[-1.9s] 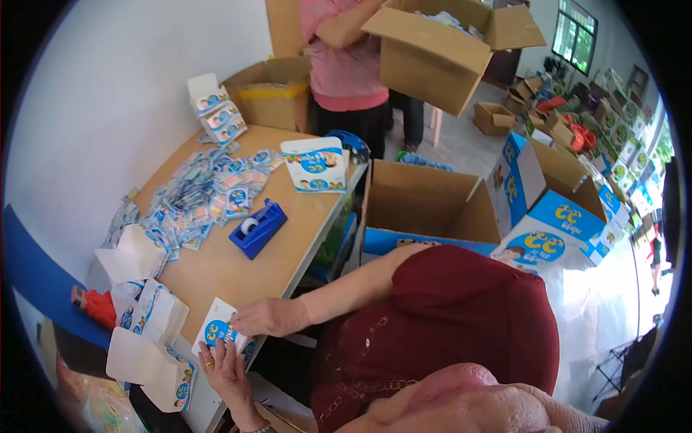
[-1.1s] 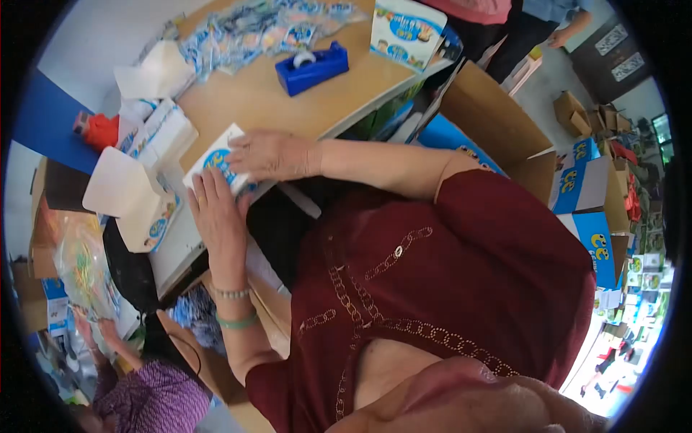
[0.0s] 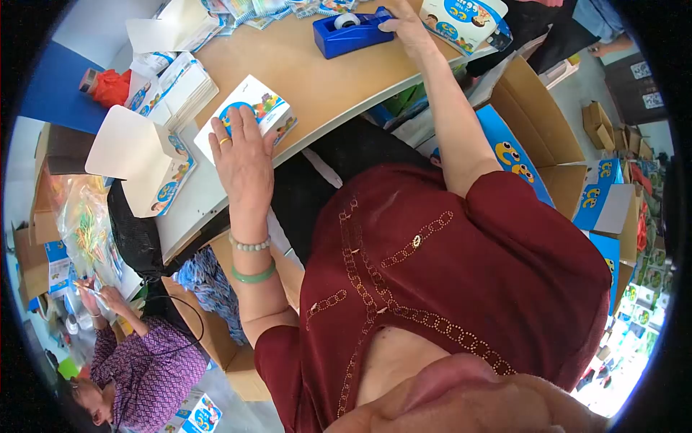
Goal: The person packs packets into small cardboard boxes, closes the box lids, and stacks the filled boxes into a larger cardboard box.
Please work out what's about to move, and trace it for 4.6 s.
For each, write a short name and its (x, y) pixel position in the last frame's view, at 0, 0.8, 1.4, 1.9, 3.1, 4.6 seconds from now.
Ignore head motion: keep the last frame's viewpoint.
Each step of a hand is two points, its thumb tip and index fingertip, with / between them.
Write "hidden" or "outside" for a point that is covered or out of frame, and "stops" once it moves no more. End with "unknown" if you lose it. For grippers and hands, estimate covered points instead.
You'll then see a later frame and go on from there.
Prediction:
blue tape dispenser: (354, 32) (373, 31) (367, 45) stops
right hand: (384, 13)/outside (389, 34)/(403, 23) (400, 28)/(404, 34) (405, 41)/(405, 40) (399, 55)/(401, 58) (259, 121)/(262, 107)

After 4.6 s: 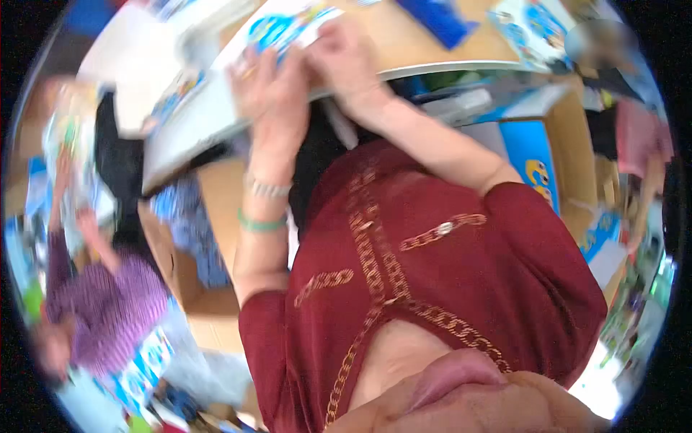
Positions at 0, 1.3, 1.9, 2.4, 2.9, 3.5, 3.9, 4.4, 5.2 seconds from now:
closed small white and blue box: (281, 38) (272, 22) (309, 87) (546, 82) (592, 172) (568, 122) (542, 143) (535, 145) (513, 127)
left hand: (298, 68)/(293, 48) (242, 64)/(240, 57) (248, 89)/(228, 59) (534, 31)/(528, 15) (546, 166)/(555, 162) (530, 158)/(543, 160) stops
right hand: (304, 46)/(310, 33) (326, 9)/(321, 10) (353, 90)/(334, 39) (554, 125)/(575, 64) (579, 181)/(593, 155) (509, 152)/(516, 131) (494, 180)/(499, 148) (498, 189)/(502, 150) (461, 154)/(472, 127)

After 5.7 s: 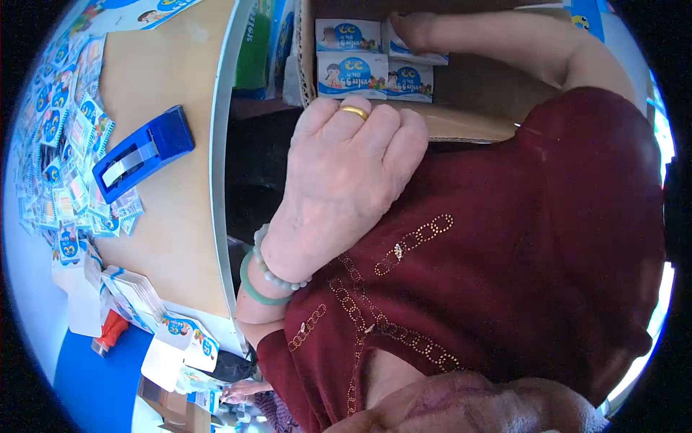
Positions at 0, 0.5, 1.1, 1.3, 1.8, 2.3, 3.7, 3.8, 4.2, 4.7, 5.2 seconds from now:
closed small white and blue box: (414, 41) (417, 47) (409, 50) (411, 51) (406, 32) (367, 33) (349, 29) stops
left hand: (392, 140)/(408, 124) (402, 163)/(405, 160) (400, 163)/(406, 159) (397, 156)/(407, 156) (397, 148)/(407, 144) (394, 148)/(404, 143) (404, 132)/(409, 133) (401, 138)/(406, 139) (402, 130)/(407, 129) (355, 107)/(295, 45) (356, 113)/(318, 52)
right hand: (414, 48)/(401, 20) (412, 58)/(405, 28) (421, 75)/(388, 33) (417, 63)/(386, 32) (404, 42)/(373, 6) (367, 48)/(334, 14) (347, 50)/(326, 32) (343, 53)/(324, 31) (329, 59)/(315, 24) (361, 38)/(358, 48) (357, 46)/(358, 51)

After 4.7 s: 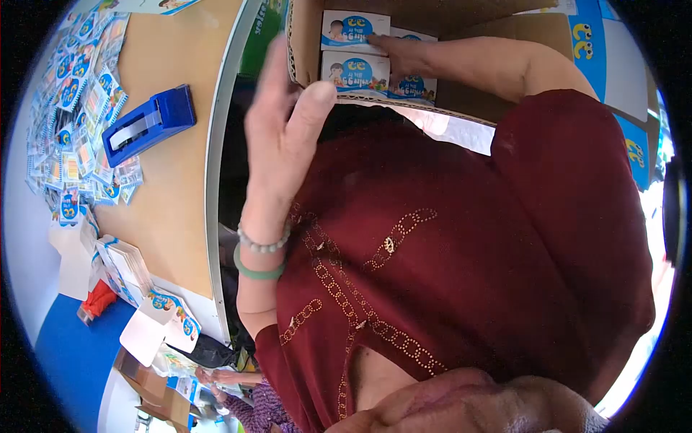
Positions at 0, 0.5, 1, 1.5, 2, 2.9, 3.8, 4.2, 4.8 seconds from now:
left hand: (327, 81)/(286, 31) (325, 84)/(306, 39) (338, 94)/(323, 80) (283, 144)/(265, 115) outside (271, 422)/(237, 415) (248, 346)/(240, 344) (259, 316)/(254, 321) (250, 287)/(236, 282)
right hand: (366, 39)/(364, 50) (364, 49)/(366, 54) (353, 59)/(354, 64) (188, 191)/(184, 180) (168, 249)/(158, 240) (133, 215)/(116, 187) (226, 298)/(220, 299) (226, 295)/(223, 303) (224, 284)/(220, 283)

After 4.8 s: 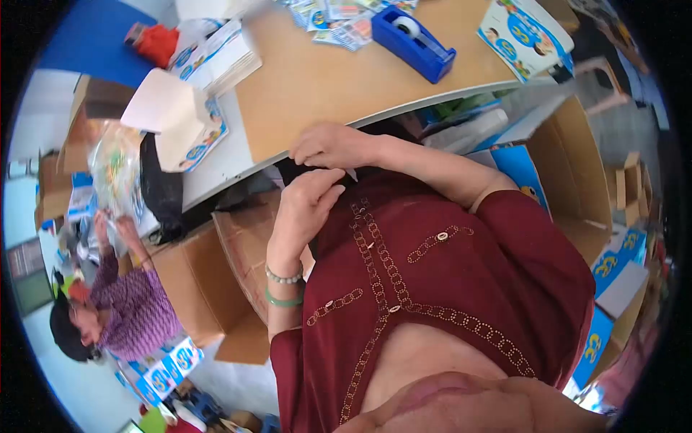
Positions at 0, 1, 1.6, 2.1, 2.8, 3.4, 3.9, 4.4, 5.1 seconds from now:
blue tape dispenser: (412, 44) (412, 44) (412, 44) (405, 39) (465, 33) (471, 43) stops
small white box with open lid: (178, 121) (178, 121) (178, 121) (178, 121) (178, 121) (201, 122) stops
left hand: (338, 188)/(338, 173) (394, 166)/(399, 156) (376, 172)/(378, 160) (357, 117)/(357, 108) (215, 133)/(200, 122) (245, 89)/(238, 78) (307, 84)/(291, 84) (317, 86)/(302, 82) (291, 56)/(277, 49)
right hand: (307, 164)/(302, 161) (434, 152)/(433, 151) (449, 150)/(451, 147) (419, 74)/(423, 53) (463, 39)/(472, 9) (327, 32)/(331, 3) (353, 57)/(356, 30) (379, 81)/(388, 66) (338, 38)/(345, 29)

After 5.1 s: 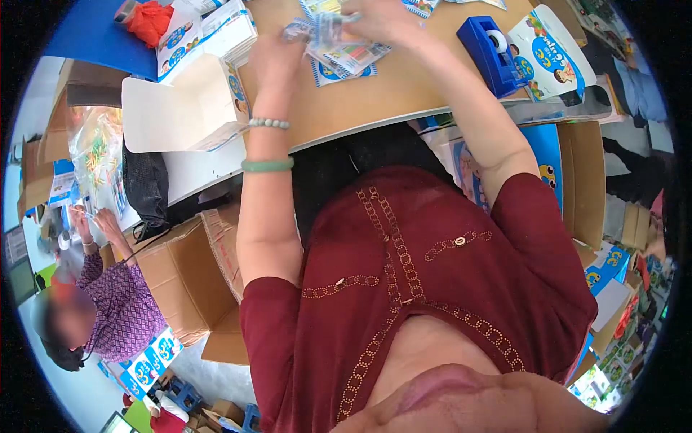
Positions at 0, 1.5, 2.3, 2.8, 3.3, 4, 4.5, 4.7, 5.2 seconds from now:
bunch of blue-edged packets: (310, 30) (287, 78) (294, 93) (289, 84) (278, 94) (286, 92) (294, 74) (291, 73) (285, 82)
left hand: (299, 45)/(283, 35) (280, 76)/(296, 64) (289, 86)/(290, 78) (292, 79)/(287, 66) (272, 89)/(271, 77) (283, 87)/(282, 75) (294, 72)/(287, 54) (302, 65)/(296, 55) (287, 70)/(282, 65)
right hand: (355, 32)/(362, 22) (292, 80)/(312, 73) (371, 50)/(362, 38) (331, 56)/(327, 48) (322, 64)/(324, 51) (337, 68)/(337, 43) (314, 71)/(313, 51) (301, 78)/(302, 62) (315, 17)/outside

